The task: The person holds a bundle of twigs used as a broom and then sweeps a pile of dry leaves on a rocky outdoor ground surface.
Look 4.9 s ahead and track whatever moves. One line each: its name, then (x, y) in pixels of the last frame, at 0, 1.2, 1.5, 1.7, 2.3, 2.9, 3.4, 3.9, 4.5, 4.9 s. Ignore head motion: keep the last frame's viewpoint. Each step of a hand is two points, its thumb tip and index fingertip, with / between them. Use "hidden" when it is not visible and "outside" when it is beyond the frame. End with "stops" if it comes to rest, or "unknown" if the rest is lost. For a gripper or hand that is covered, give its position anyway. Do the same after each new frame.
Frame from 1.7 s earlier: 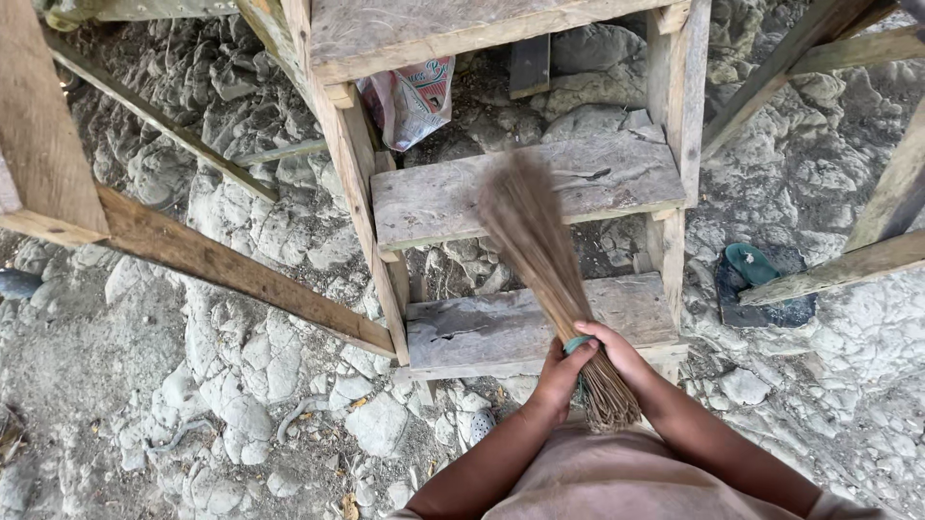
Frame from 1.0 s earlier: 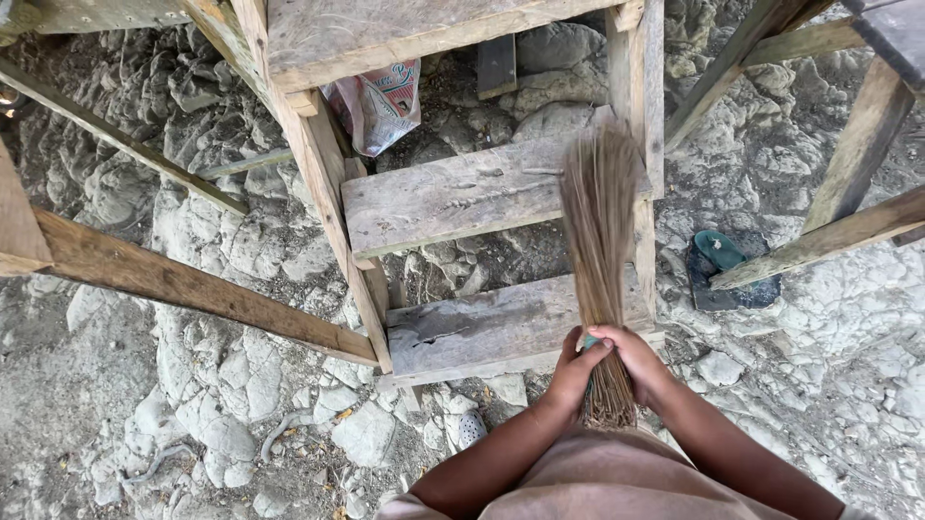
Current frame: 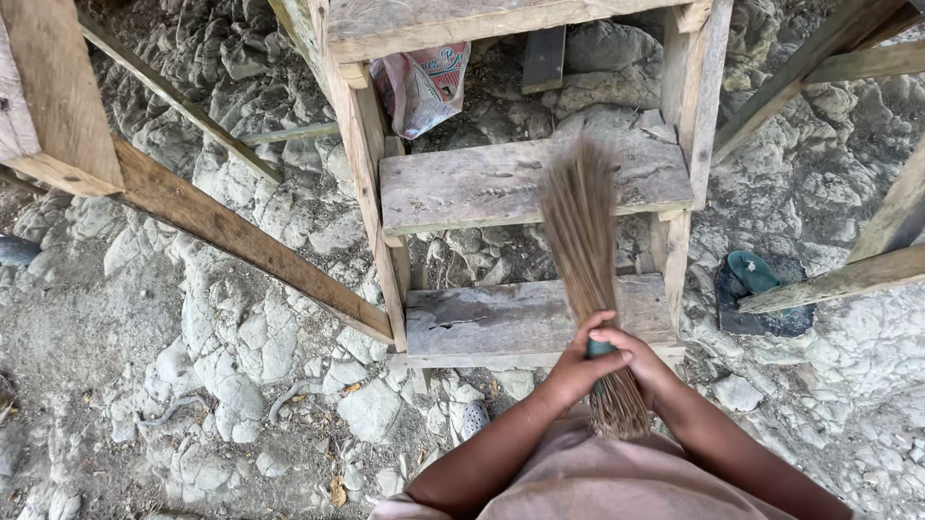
twig broom with green binding: (590, 286) (495, 272) (487, 284) (464, 284) (441, 251) (440, 267) (503, 294) (619, 248) (676, 256) (654, 260)
left hand: (629, 358)/(614, 313) (552, 338)/(537, 305) (520, 334)/(512, 305) (523, 342)/(510, 311) (476, 320)/(467, 290) (478, 330)/(471, 303) (558, 346)/(545, 318) (652, 353)/(624, 294) (746, 366)/(761, 325) (757, 372)/(752, 303)
right hand: (604, 336)/(592, 342) (533, 317)/(526, 311) (509, 322)/(506, 325) (510, 325)/(504, 325) (470, 306)/(467, 307) (479, 321)/(475, 322) (547, 329)/(539, 338) (632, 324)/(618, 308) (680, 292)/(646, 280) (665, 296)/(631, 281)

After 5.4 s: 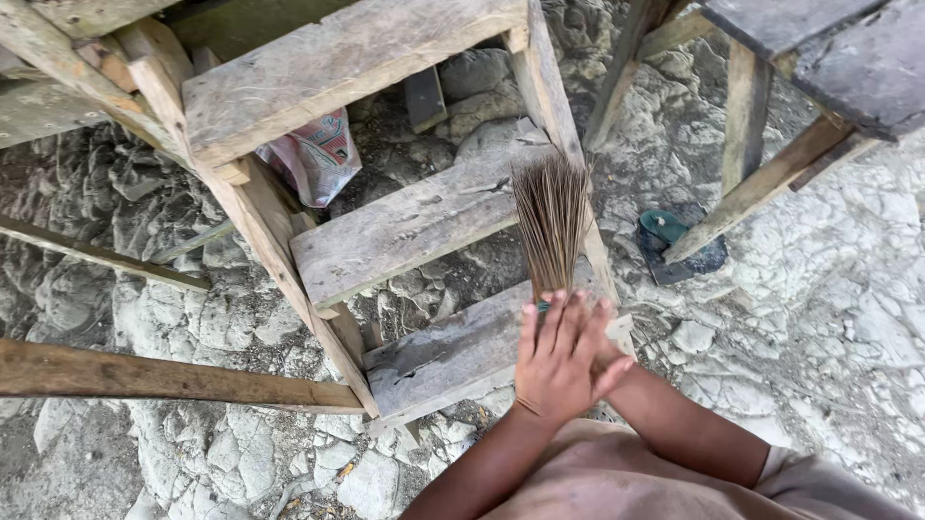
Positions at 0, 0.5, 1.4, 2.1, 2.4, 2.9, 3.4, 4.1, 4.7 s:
twig broom with green binding: (551, 263) (577, 257) (549, 276) (527, 281) (528, 284) (513, 276) (485, 300) (448, 329) (401, 303)
left hand: (630, 367)/(610, 308) (607, 363)/(578, 319) (569, 350)/(553, 334) (556, 313)/(547, 308) (566, 337)/(550, 324) (558, 354)/(538, 339) (532, 362)/(516, 350) (485, 363)/(494, 356) (433, 330)/(446, 326)
right hand: (588, 302)/(557, 292) (579, 314)/(567, 325) (557, 322)/(549, 337) (521, 331)/(519, 344) (540, 329)/(535, 338) (540, 343)/(533, 352) (517, 349)/(514, 360) (471, 364)/(474, 376) (419, 333)/(427, 342)

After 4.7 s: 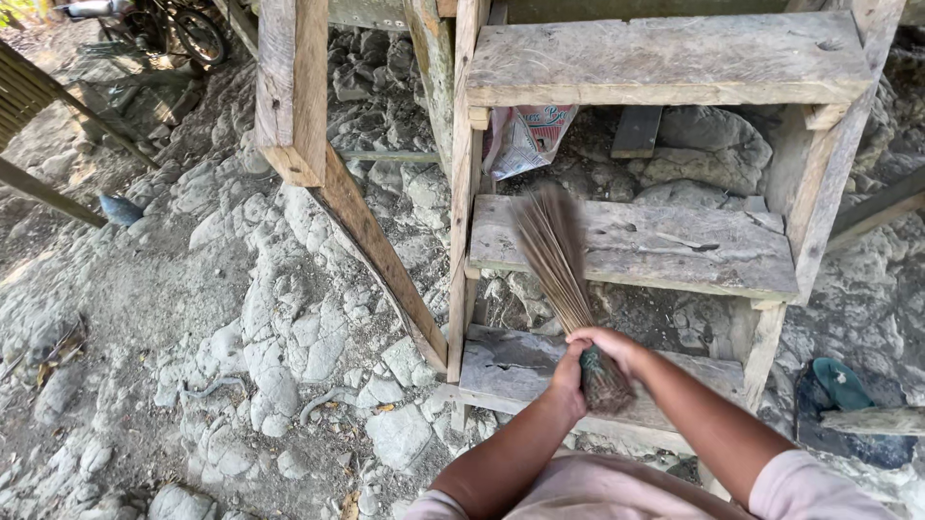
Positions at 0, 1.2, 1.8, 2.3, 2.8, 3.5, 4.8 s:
twig broom with green binding: (571, 303) (689, 345) (751, 355) (762, 350) (789, 358) (741, 387) (686, 328)
left hand: (590, 344)/(600, 347) (712, 400)/(709, 405) (773, 431)/(762, 424) (786, 437)/(769, 425) (809, 449)/(781, 429) (782, 455)/(758, 441) (727, 412)/(697, 393)
right hand: (574, 339)/(574, 351) (698, 385)/(684, 404) (753, 414)/(737, 422) (779, 422)/(760, 429) (793, 424)/(774, 431) (747, 429)/(731, 438) (703, 391)/(689, 396)

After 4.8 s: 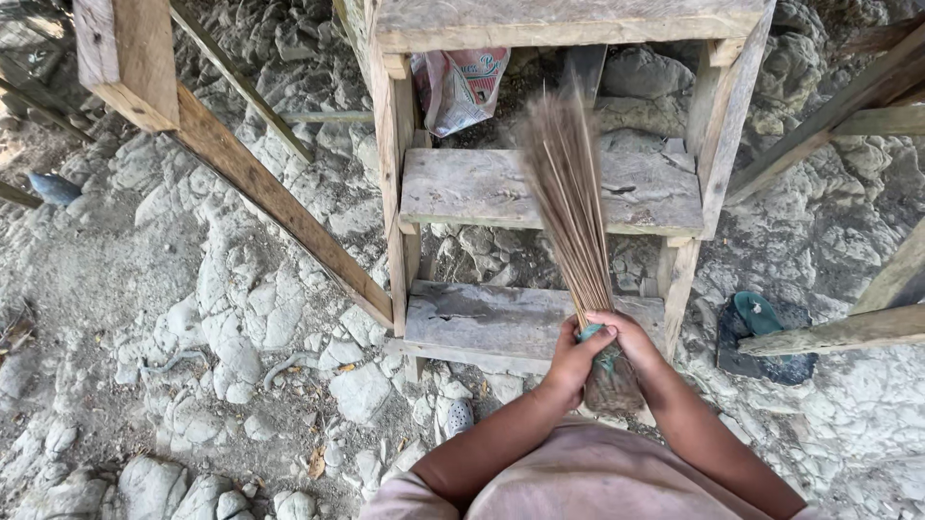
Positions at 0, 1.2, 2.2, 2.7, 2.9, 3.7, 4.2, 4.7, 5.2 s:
twig broom with green binding: (582, 260) (611, 251) (537, 264) (534, 266) (551, 270) (554, 268) (566, 266) (578, 264) (577, 272)
left hand: (609, 332)/(592, 319) (617, 323)/(620, 327) (564, 317)/(572, 315) (560, 318)/(573, 319) (561, 304)/(574, 315) (576, 311)/(581, 312) (585, 299)/(592, 303) (594, 294)/(600, 300) (595, 298)/(604, 305)
right hand: (597, 317)/(588, 323) (617, 305)/(597, 316) (560, 304)/(547, 318) (559, 306)/(547, 323) (560, 293)/(550, 308) (575, 296)/(559, 314) (587, 286)/(576, 303) (596, 279)/(582, 291) (596, 285)/(585, 305)

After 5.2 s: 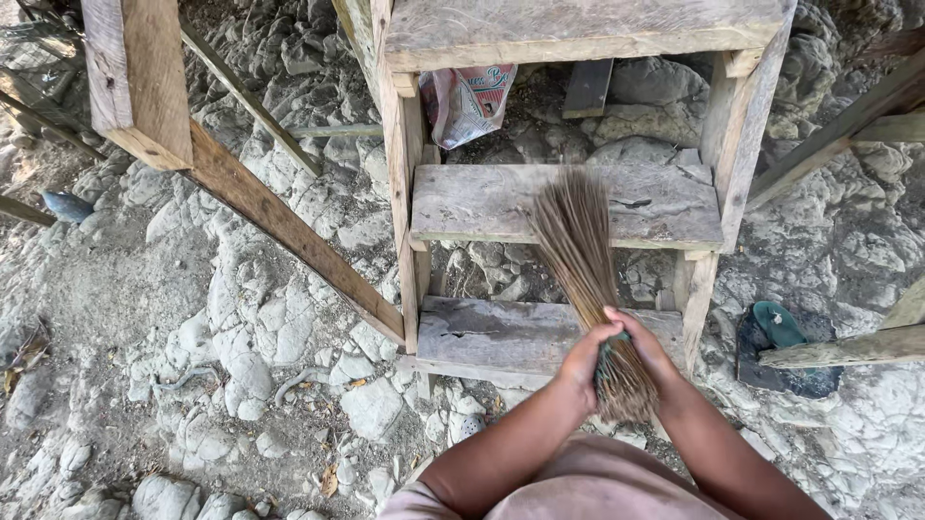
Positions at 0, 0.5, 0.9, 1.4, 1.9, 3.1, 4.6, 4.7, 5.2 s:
twig broom with green binding: (593, 292) (587, 306) (587, 287) (581, 296) (583, 310) (569, 296) (508, 305) (516, 280) (500, 288)
left hand: (613, 321)/(621, 326) (605, 341)/(616, 346) (617, 354)/(615, 346) (614, 356)/(615, 349) (614, 357)/(621, 354) (598, 355)/(595, 346) (539, 347)/(544, 343) (540, 339)/(548, 334) (537, 338)/(542, 329)
right hand: (612, 305)/(600, 325) (604, 322)/(589, 342) (614, 338)/(594, 354) (606, 340)/(584, 356) (611, 345)/(591, 359) (596, 337)/(580, 349) (535, 335)/(524, 348) (540, 327)/(529, 337) (532, 326)/(523, 330)

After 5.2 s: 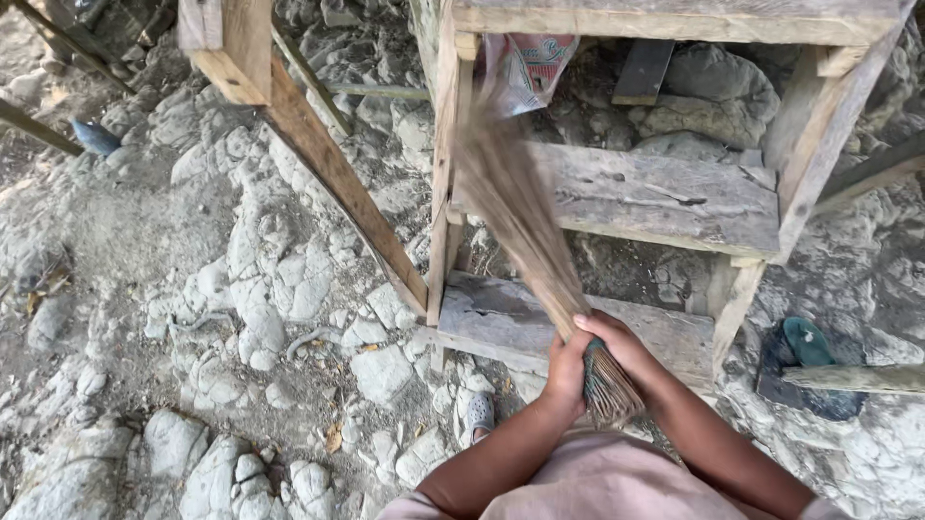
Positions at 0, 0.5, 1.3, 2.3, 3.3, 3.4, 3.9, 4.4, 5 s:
twig broom with green binding: (549, 274) (610, 298) (642, 321) (611, 310) (627, 315) (617, 312) (606, 314) (597, 313) (557, 298)
left hand: (584, 329)/(588, 320) (631, 353)/(634, 353) (667, 371)/(666, 373) (635, 355)/(650, 363) (648, 360)/(663, 369) (643, 358)/(653, 363) (636, 360)/(647, 365) (627, 355)/(641, 359) (582, 343)/(592, 344)
right hand: (579, 316)/(567, 320) (629, 343)/(608, 358) (657, 354)/(635, 371) (627, 340)/(610, 355) (643, 345)/(626, 359) (632, 343)/(617, 359) (626, 346)/(610, 361) (617, 343)/(606, 358) (578, 332)/(562, 347)

